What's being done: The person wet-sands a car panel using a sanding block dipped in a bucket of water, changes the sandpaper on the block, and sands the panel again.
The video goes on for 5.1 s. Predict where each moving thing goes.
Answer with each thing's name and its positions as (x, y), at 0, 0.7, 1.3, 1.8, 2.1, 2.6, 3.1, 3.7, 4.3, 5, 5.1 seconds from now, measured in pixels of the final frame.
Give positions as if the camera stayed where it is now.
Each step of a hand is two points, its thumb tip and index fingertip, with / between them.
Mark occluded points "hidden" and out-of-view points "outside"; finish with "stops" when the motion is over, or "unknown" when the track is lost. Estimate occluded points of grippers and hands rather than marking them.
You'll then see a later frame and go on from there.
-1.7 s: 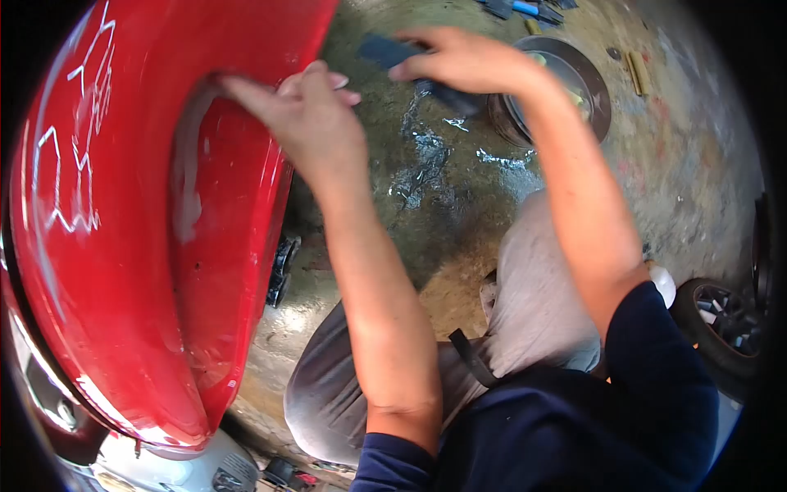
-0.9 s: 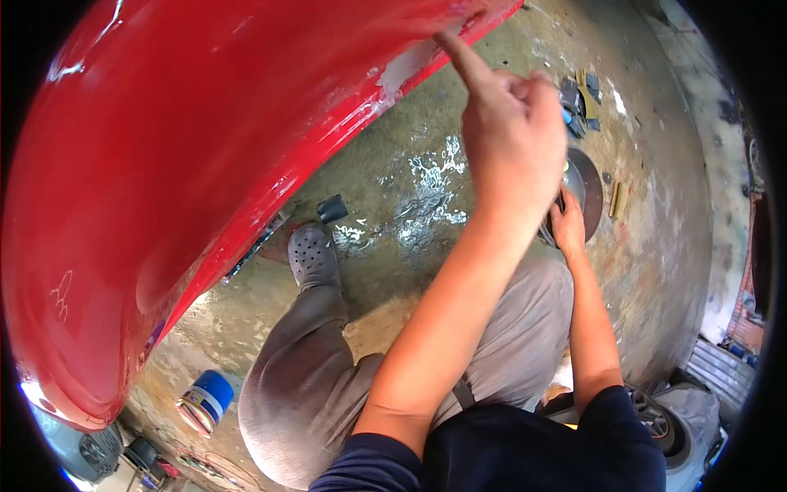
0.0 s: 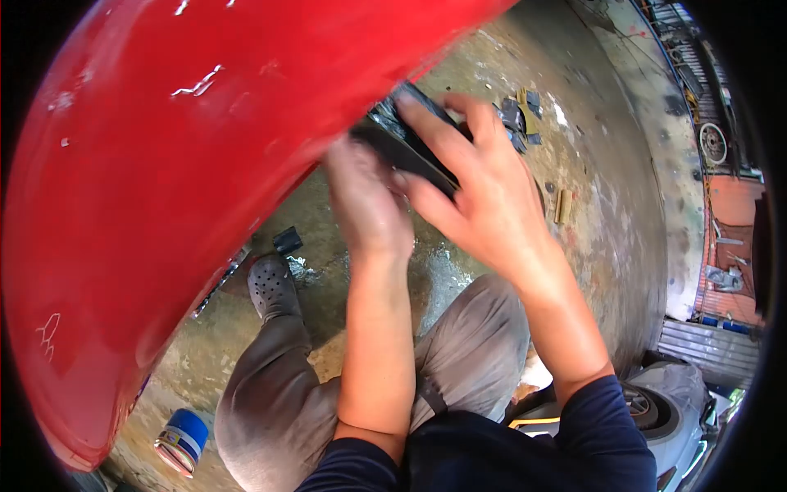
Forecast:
sanding block wrapped in dark sandpaper: (412, 141) (412, 132) (418, 130) (396, 120) (400, 113) (419, 131) (420, 134) (410, 123) (411, 126) (420, 125) (408, 137)
left hand: (321, 117)/(376, 93) (361, 92)/(385, 79) (381, 71)/(372, 72) (347, 65)/(364, 67) (373, 62)/(376, 61) (392, 75)/(381, 71) (384, 76)/(370, 70) (382, 64)/(366, 54) (384, 71)/(358, 56) (390, 78)/(363, 58) (383, 78)/(360, 61)
right hand: (414, 177)/(414, 97) (419, 169)/(412, 98) (415, 151)/(412, 81) (406, 149)/(413, 97) (404, 149)/(411, 89) (410, 163)/(422, 94) (408, 167)/(419, 97) (403, 161)/(413, 89) (396, 158)/(405, 86) (408, 165)/(416, 87) (399, 167)/(403, 99)

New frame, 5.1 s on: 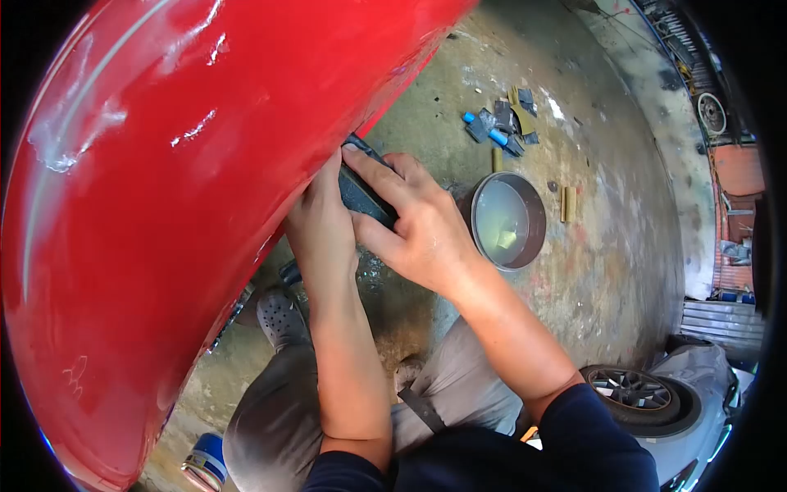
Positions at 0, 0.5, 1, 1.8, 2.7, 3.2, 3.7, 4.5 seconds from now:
sanding block wrapped in dark sandpaper: (365, 187) (370, 181) (372, 173) (373, 177) (368, 187) stops
right hand: (361, 218)/(354, 149) (367, 212)/(353, 142) (371, 216)/(356, 144) (373, 207)/(354, 131) (363, 216)/(350, 143) (368, 204)/(349, 133) (366, 218)/(350, 145) (362, 222)/(359, 140)

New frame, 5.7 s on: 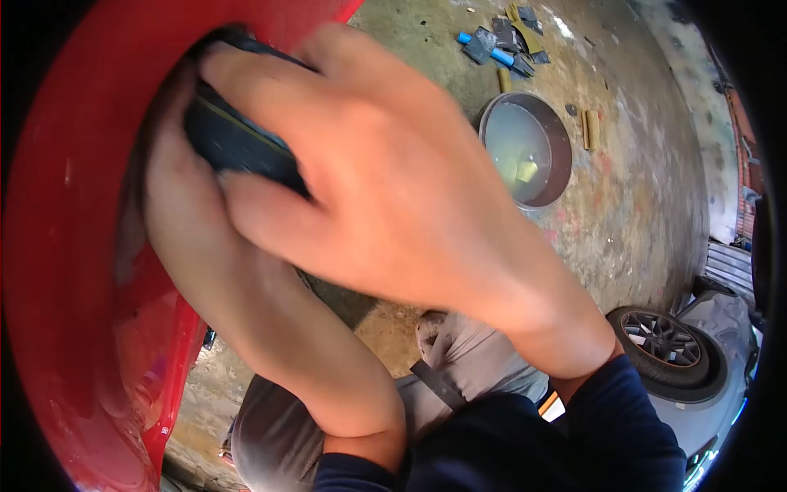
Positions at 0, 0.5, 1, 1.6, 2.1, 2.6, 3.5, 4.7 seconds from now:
sanding block wrapped in dark sandpaper: (246, 129) (281, 129) (281, 116) (431, 125) (528, 142) (516, 147) (560, 147) (554, 153)
left hand: (199, 85)/(227, 63) (199, 75)/(217, 69) (210, 80)/(214, 67) (295, 114)/(273, 116) (373, 52)/(231, 57) (360, 109)/(251, 86) (524, 177)/(525, 168) unknown
right hand: (271, 183)/(261, 88) (288, 186)/(260, 72) (282, 176)/(241, 59) (438, 175)/(434, 89) (524, 154)/(533, 134) (517, 160)/(531, 133) (559, 149)/(568, 144) (552, 155)/(570, 144)

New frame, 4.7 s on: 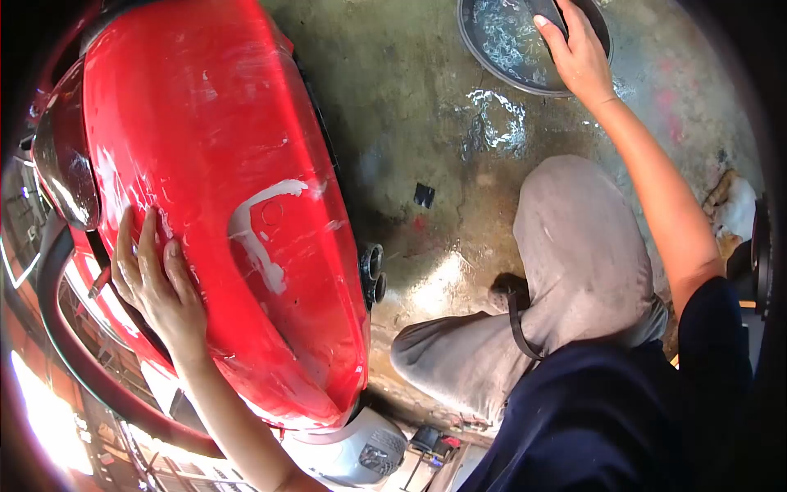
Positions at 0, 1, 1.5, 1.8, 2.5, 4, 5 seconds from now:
sanding block wrapped in dark sandpaper: (548, 17) (303, 321) (273, 273) (310, 271) (316, 305) (290, 277) (284, 274)
left hand: (167, 239)/(150, 210) (254, 321)/(230, 341) (274, 289)/(227, 250) (283, 279)/(270, 251) (256, 279)/(230, 263) (256, 311)/(249, 243) (248, 281)/(225, 260)
right hand: (546, 22)/outside (255, 301)/(258, 265) (279, 295)/(273, 218) (315, 248)/(311, 220) (308, 303)/(307, 275) (305, 282)/(303, 246) (297, 274)/(297, 169)

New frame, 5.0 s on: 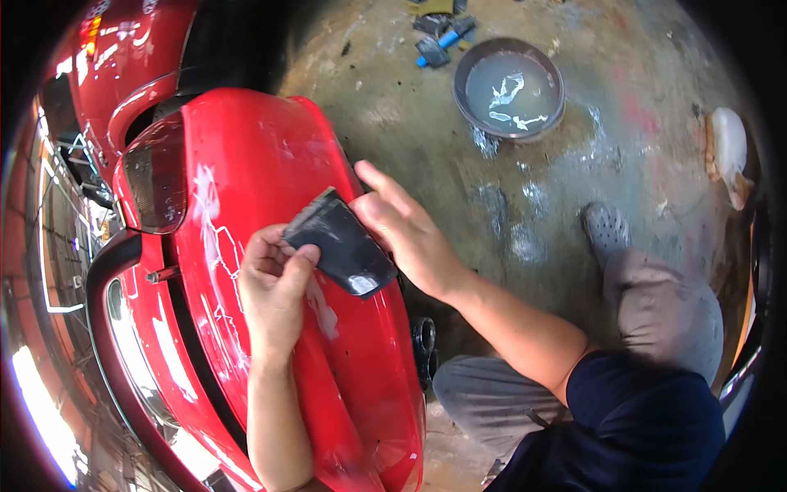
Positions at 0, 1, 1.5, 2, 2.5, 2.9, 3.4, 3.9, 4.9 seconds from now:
sanding block wrapped in dark sandpaper: (341, 244) (318, 263) (313, 256) (322, 274) (313, 259) (312, 269) (313, 273) (307, 250) (326, 277)
left hand: (310, 246)/(295, 229) (257, 235)/(249, 230) (263, 240)/(256, 234) (263, 242)/(257, 237) stops
right hand: (352, 215)/(355, 173) (322, 279)/(337, 271) (318, 268)/(331, 259) (328, 284)/(341, 277) (320, 271)/(331, 260) (316, 281)/(328, 267) (319, 286)/(331, 275) (314, 265)/(327, 255) (325, 284)/(340, 273)

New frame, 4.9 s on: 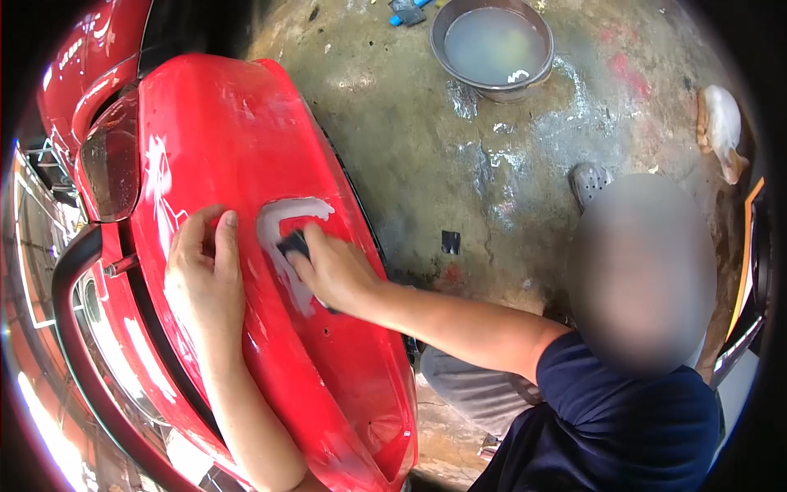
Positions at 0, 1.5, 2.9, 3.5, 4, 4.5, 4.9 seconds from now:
sanding block wrapped in dark sandpaper: (295, 248) (276, 237) (304, 250) (287, 265) (286, 266) (286, 267) (292, 252)
right hand: (294, 256)/(311, 242) (286, 253)/(297, 241) (285, 223)/(292, 225) (266, 234)/(278, 231) (265, 237)/(274, 228) (268, 238)/(278, 224) (279, 229)/(290, 223)

